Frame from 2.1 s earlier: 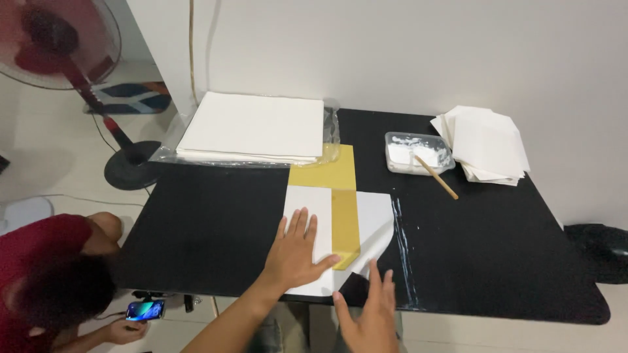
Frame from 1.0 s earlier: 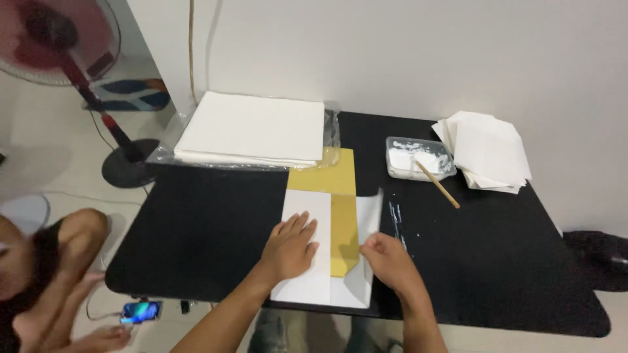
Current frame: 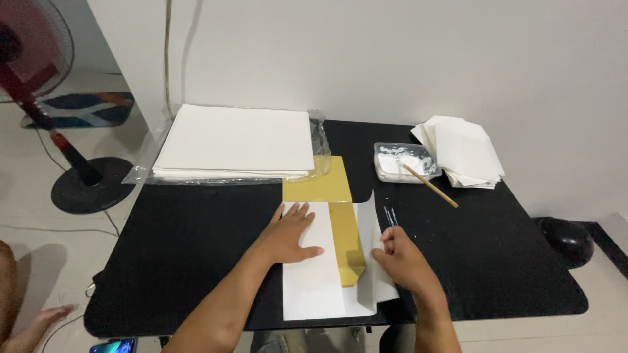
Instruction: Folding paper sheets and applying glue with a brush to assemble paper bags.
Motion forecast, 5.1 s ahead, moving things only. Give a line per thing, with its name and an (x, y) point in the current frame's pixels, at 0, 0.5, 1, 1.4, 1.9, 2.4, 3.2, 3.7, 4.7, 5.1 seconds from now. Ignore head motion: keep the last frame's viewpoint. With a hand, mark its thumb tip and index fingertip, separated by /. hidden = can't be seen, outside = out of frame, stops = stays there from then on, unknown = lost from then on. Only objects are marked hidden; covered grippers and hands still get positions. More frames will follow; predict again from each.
left hand: (322, 250)/(313, 212) (322, 251)/(325, 208) (328, 243)/(328, 228) (334, 264)/(327, 229) (338, 269)/(326, 226) (337, 268)/(327, 227) (340, 268)/(326, 227) (333, 261)/(328, 225) (381, 265)/(384, 236) (378, 258)/(376, 241)
right hand: (376, 251)/(383, 246) (336, 268)/(340, 260) (330, 268)/(332, 263) (353, 280)/(356, 252) (360, 322)/(357, 291) (381, 317)/(368, 297) (356, 245)/(351, 221) (360, 333)/(360, 270) (405, 285)/(415, 266) (428, 202)/(449, 183)

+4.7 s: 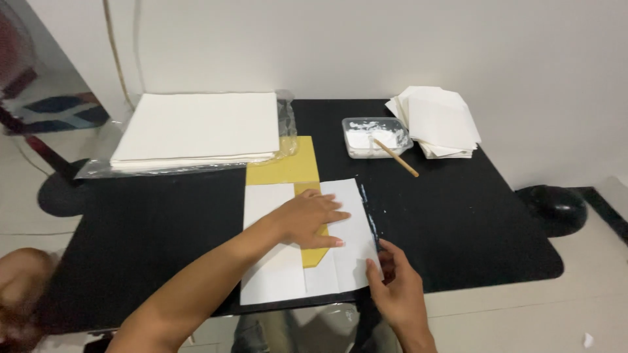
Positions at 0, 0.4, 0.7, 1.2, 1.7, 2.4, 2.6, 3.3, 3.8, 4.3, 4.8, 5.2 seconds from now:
wooden glue brush: (394, 157) (393, 158) (409, 135) (454, 130) (441, 178) (414, 177) (417, 177) (412, 176) (419, 182) (416, 199) stops
left hand: (343, 244)/(350, 215) (341, 237)/(342, 220) (344, 232)/(340, 201) (342, 234)/(338, 200) stops
right hand: (369, 263)/(381, 243) (393, 176)/(415, 155) (404, 134)/(404, 131) (455, 125)/(454, 127) (441, 173)/(435, 176) (413, 172)/(408, 176) (415, 173)/(410, 179) (405, 171)/(400, 177) (417, 177)/(408, 182) (414, 195)/(402, 204) (408, 190)/(398, 197) (409, 194)/(400, 204)

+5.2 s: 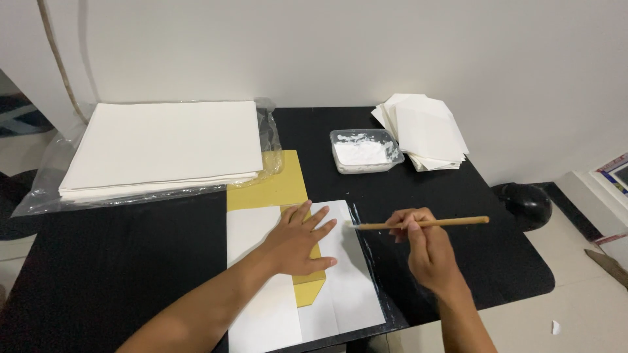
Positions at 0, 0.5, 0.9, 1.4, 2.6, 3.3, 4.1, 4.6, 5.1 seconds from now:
wooden glue brush: (419, 224) (420, 220) (463, 195) (431, 149) (412, 155) (416, 155) (457, 246) (444, 263) (427, 245)
right hand: (412, 219)/(402, 229) (412, 217)/(403, 229) (456, 191)/(445, 194) (439, 143)/(430, 146) (417, 151)/(408, 151) (429, 153)/(420, 151) (458, 242)/(437, 246) (436, 256)/(421, 267) (421, 240)/(407, 249)

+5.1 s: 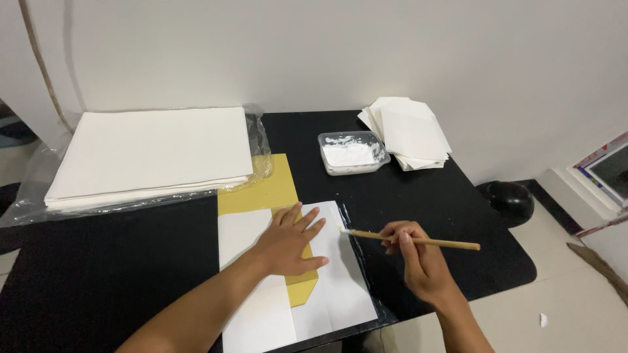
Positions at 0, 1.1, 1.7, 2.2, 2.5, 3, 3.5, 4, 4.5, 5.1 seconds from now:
wooden glue brush: (411, 239) (443, 248) (404, 240) (434, 272) (456, 304) (446, 336) outside (457, 173) (431, 160) (418, 164)
right hand: (405, 234)/(392, 244) (433, 241)/(419, 254) (392, 235)/(380, 244) (421, 264)/(406, 281) (441, 294)/(420, 308) (441, 329)/(427, 319) outside (458, 166)/(447, 161) (436, 153)/(426, 156) (417, 156)/(409, 158)

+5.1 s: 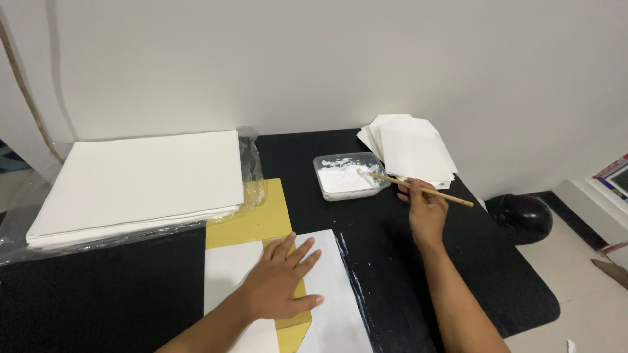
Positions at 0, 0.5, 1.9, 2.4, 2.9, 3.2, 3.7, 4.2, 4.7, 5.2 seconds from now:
wooden glue brush: (417, 188) (428, 183) outside outside (460, 346) outside outside outside outside outside
right hand: (416, 181)/(408, 181) (442, 180)/(433, 180) outside (442, 351)/outside (435, 340)/(426, 342) outside outside outside outside outside

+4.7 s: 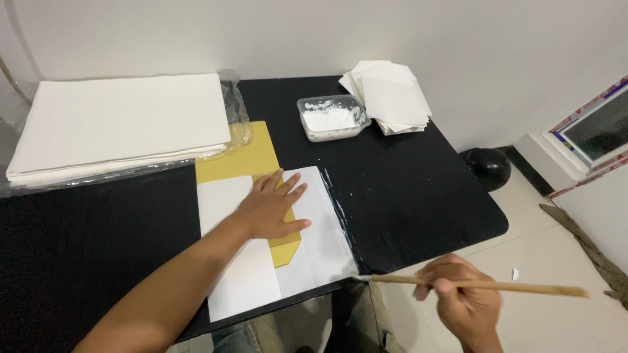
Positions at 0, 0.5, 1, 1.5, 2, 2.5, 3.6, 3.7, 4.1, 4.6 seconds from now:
wooden glue brush: (470, 284) (422, 250) (470, 261) (422, 235) (463, 226) (413, 229) (412, 220) (417, 227) (430, 228) (393, 198)
right hand: (437, 278)/(425, 280) (397, 245)/(393, 259) (440, 255)/(426, 253) (401, 228)/(392, 241) (442, 222)/(427, 238) (394, 221)/(384, 235) (399, 214)/(385, 224) (402, 223)/(389, 233) (415, 227)/(403, 246) (379, 195)/(368, 201)

